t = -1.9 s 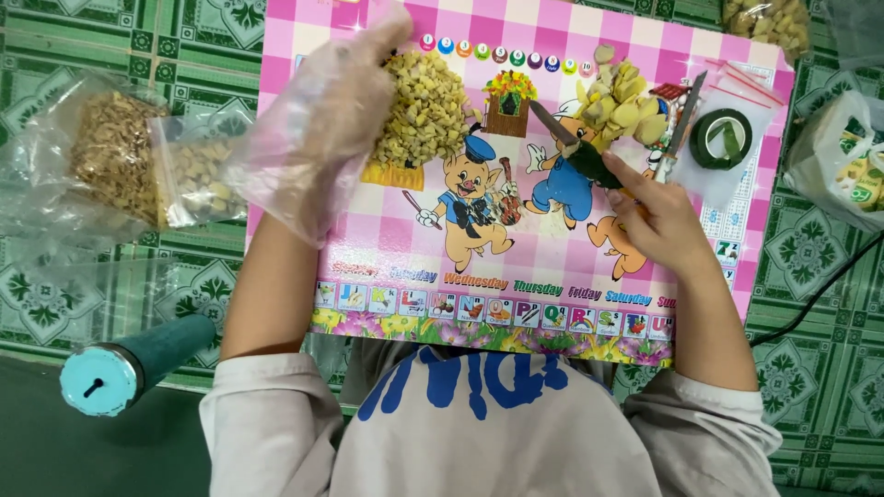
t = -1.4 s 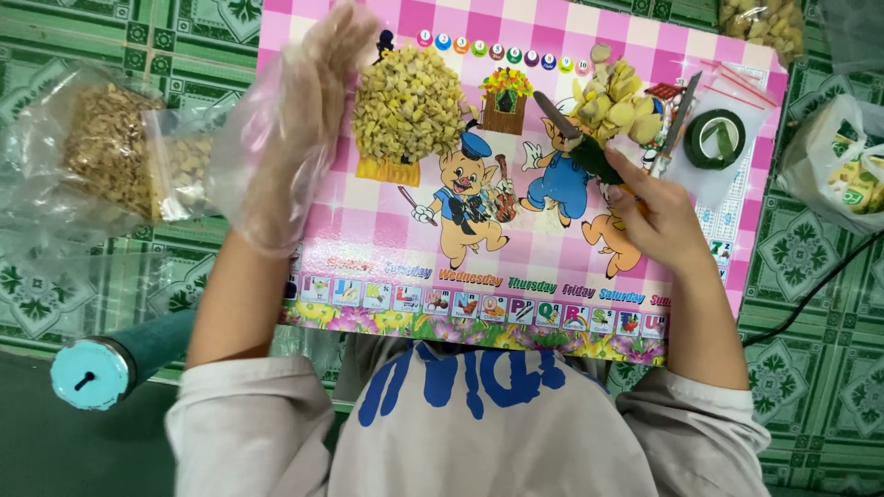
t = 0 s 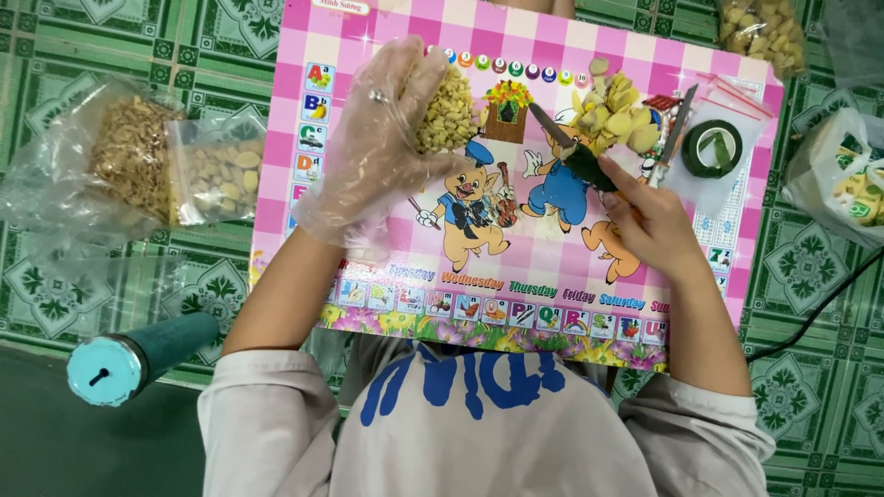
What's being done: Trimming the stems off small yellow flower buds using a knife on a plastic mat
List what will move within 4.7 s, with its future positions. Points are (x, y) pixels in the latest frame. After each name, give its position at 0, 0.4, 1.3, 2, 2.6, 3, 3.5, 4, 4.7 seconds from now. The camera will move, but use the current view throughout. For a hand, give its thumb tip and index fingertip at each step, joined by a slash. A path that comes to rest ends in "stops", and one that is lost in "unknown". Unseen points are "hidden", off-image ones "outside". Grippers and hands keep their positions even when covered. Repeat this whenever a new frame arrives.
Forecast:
yellow-handled knife wrapped in green tape: (586, 166) (578, 159) (484, 130) (628, 141) (724, 114) (779, 134) (790, 129) (795, 123) (752, 132)
left hand: (469, 162)/(449, 57) (481, 152)/(465, 59) (461, 167)/(440, 57) (239, 59)/outside (293, 64)/(340, 5) (265, 60)/(323, 1) (267, 57)/(327, 4) (269, 55)/(329, 26) (383, 81)/(369, 29)
right hand: (609, 199)/(601, 162) (604, 214)/(594, 156) (499, 186)/(497, 127) (624, 198)/(640, 171) (684, 176)/(683, 172) (758, 162)/(721, 198) (734, 163)/(726, 155) (737, 161)/(736, 140) (697, 204)/(694, 203)

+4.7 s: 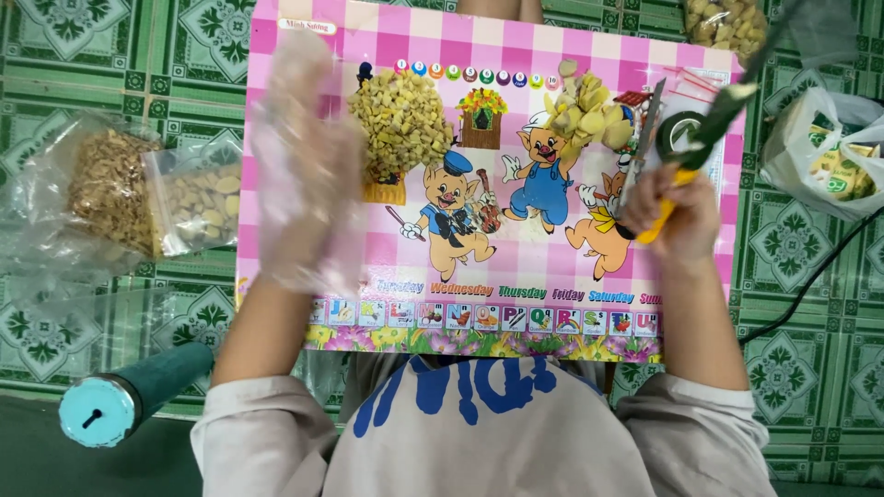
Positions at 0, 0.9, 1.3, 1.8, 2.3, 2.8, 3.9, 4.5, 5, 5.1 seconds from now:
yellow-handled knife wrapped in green tape: (716, 121) (592, 165) (581, 163) (571, 160) (569, 162) (567, 166) (562, 169) (547, 183) stops
left hand: (347, 102)/(327, 53) (582, 210)/(608, 179) (580, 194)/(584, 182) (568, 181)/(586, 158) (580, 199)/(576, 199) (577, 206)/(573, 197) (585, 209)/(579, 206) (570, 172)/(578, 153) (560, 184)/(572, 156) (563, 180)/(574, 160)
right hand: (670, 195)/(667, 194) (577, 229)/(579, 207) (587, 203)/(588, 201) (582, 207)/(582, 216) (562, 228)/(569, 223) (568, 223)/(563, 219) (584, 224)/(543, 216) (573, 231)/(539, 230) stops

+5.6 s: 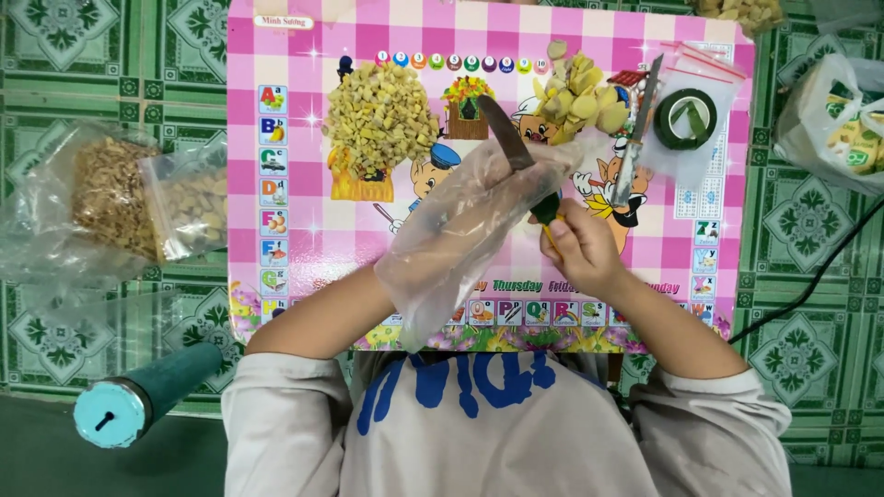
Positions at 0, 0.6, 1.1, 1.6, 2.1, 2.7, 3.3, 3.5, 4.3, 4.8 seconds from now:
yellow-handled knife wrapped in green tape: (532, 185) (559, 163) (551, 171) (554, 169) (557, 199) (557, 207) (556, 210) (554, 209) (552, 206) (558, 210)
left hand: (514, 168)/(540, 143) (584, 212)/(580, 207) (554, 173)/(564, 136) (543, 160)/(556, 156) (546, 219)/(576, 175) (551, 251)/(568, 213) (551, 252)/(552, 223) (554, 259)/(548, 226) (550, 250)/(550, 222) (567, 243)/(563, 234)
right hand: (557, 217)/(536, 225) (579, 207)/(554, 216) (587, 211)/(547, 208) (593, 214)/(555, 217) (599, 224)/(558, 255) (595, 228)/(581, 275) (598, 221)/(583, 273) (601, 220)/(583, 272) (599, 215)/(579, 266) (599, 208)/(578, 258)

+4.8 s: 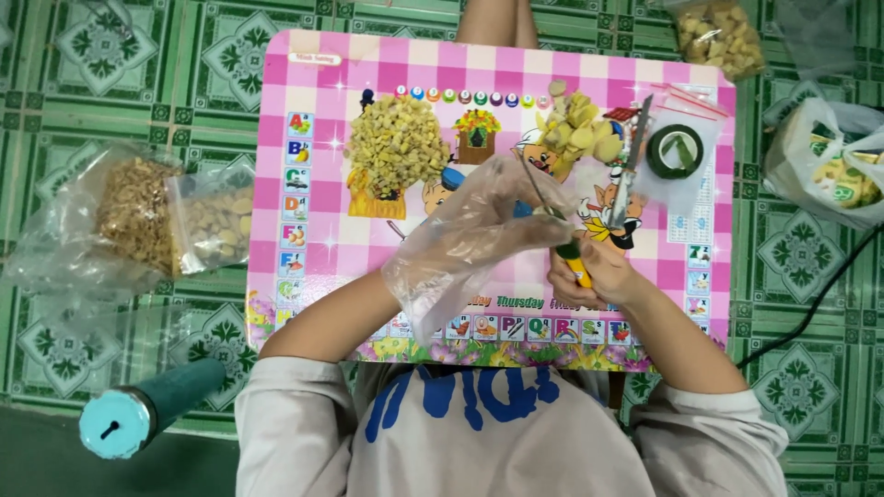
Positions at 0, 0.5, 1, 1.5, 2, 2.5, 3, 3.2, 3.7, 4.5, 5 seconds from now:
yellow-handled knife wrapped in green tape: (558, 228) (607, 193) (756, 114) (773, 114) (765, 116) (758, 127) (784, 138) (804, 147) (808, 142) (841, 164) (829, 176)
left hand: (567, 244)/(563, 239) (552, 147)/(550, 177) (556, 176)/(568, 133) (564, 196)/(555, 188) (524, 232)/(516, 222) (498, 206)/(499, 191) (473, 174)/(477, 166) (466, 184)/(477, 166) (502, 219)/(522, 188) (329, 126)/(352, 136) (147, 268)/(183, 260)
right hand: (594, 233)/(576, 278) (635, 210)/(600, 241) (761, 150)/(714, 153) (773, 147)/(729, 149) (752, 151)/(732, 150) (700, 160)/(714, 161) (750, 170)/(741, 161) (767, 176)/(765, 166) (759, 184)/(765, 171) (766, 180)/(785, 173) (773, 184)/(784, 179)

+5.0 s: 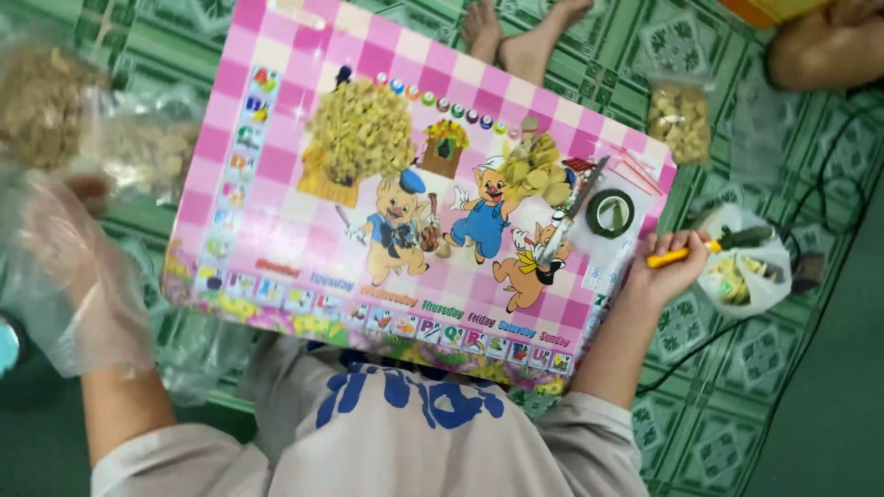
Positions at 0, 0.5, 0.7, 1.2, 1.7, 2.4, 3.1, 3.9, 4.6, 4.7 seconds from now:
yellow-handled knife wrapped in green tape: (739, 239) (733, 230) (725, 230) (717, 227) (722, 226) (755, 239) (745, 238) (746, 246) stops
left hand: (65, 197)/(111, 194) (246, 357)/(235, 356) (256, 352)/(242, 348) (263, 355)/(245, 344) (240, 343)/(236, 356) (193, 312)/(209, 319) outside/(68, 320) (153, 306)/(176, 327) (156, 293)/(194, 323) (163, 304)/(192, 332)
right hand: (694, 235)/(704, 233) (694, 225)/(699, 227) (689, 230)/(694, 232) (686, 226)/(687, 230) (681, 223)/(685, 222) (699, 232)/(707, 234) (692, 233)/(699, 235) (688, 240)/(696, 243) (694, 235)/(700, 239) (695, 237)/(703, 240)

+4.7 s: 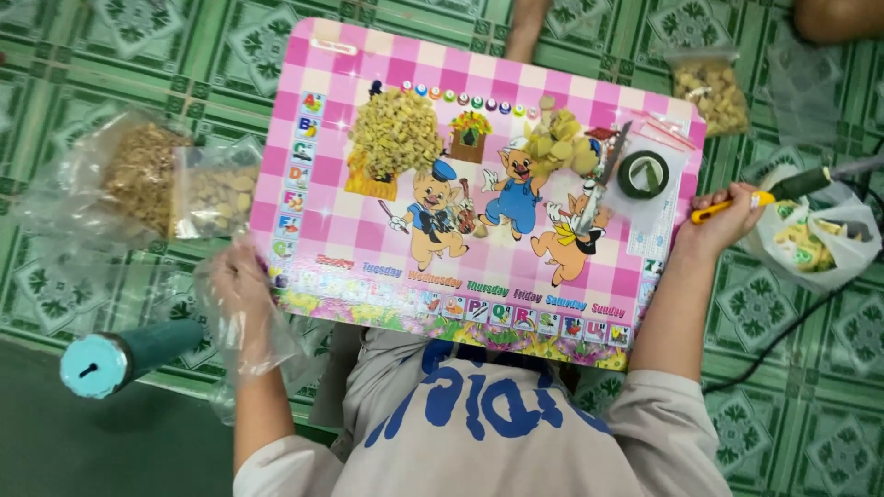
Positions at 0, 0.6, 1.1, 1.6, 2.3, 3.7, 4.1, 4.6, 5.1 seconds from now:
yellow-handled knife wrapped in green tape: (797, 185) (816, 187) (717, 174) (553, 240) (549, 249) (576, 279) (566, 271) (541, 266) (537, 267)
small pale yellow slice: (479, 231) (479, 231) (494, 237) (494, 244) (493, 253) (492, 256) (484, 258) (486, 266) (489, 268)
left hand: (236, 247)/(260, 276) (392, 203)/(337, 174) (498, 200)/(505, 178) (495, 214)/(485, 158) (505, 228)/(509, 183) (485, 218)/(499, 175) (494, 229)/(490, 163) (487, 239)/(499, 173) (493, 247)/(501, 182)
right hand: (736, 188)/(745, 190) (752, 189)/(761, 189) (674, 198)/(679, 186) (588, 244)/(588, 250) (583, 261)/(582, 262) (604, 296)/(620, 305) (591, 288)/(609, 293) (566, 279)/(584, 281) (563, 279)/(580, 280)

